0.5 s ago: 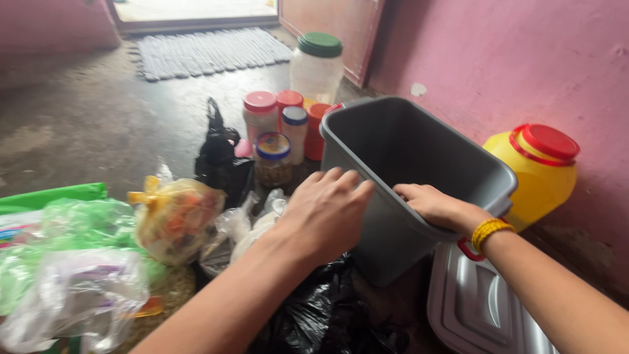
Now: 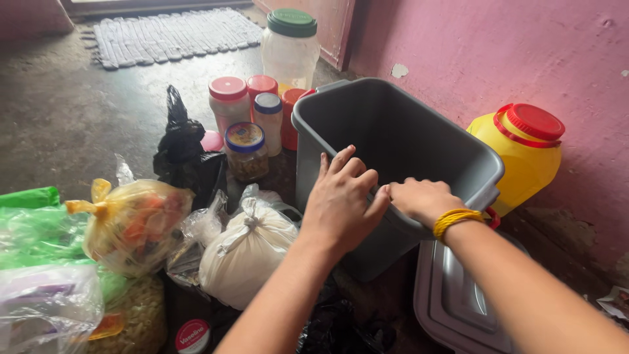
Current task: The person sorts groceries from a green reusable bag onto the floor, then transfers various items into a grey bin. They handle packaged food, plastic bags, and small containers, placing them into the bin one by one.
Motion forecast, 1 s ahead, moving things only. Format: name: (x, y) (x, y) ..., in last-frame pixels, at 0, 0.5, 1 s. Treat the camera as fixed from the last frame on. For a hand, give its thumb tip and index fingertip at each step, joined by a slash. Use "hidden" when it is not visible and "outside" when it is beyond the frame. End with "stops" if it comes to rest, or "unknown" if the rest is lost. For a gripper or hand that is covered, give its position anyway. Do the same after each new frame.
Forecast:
grey plastic bin with red handles: (391, 172) (352, 193) (348, 189)
left hand: (387, 189)/(370, 188) (293, 217)/(288, 192) (272, 219)/(270, 179)
right hand: (386, 199)/(395, 195) (342, 265)/(345, 264) (327, 254)/(316, 229)

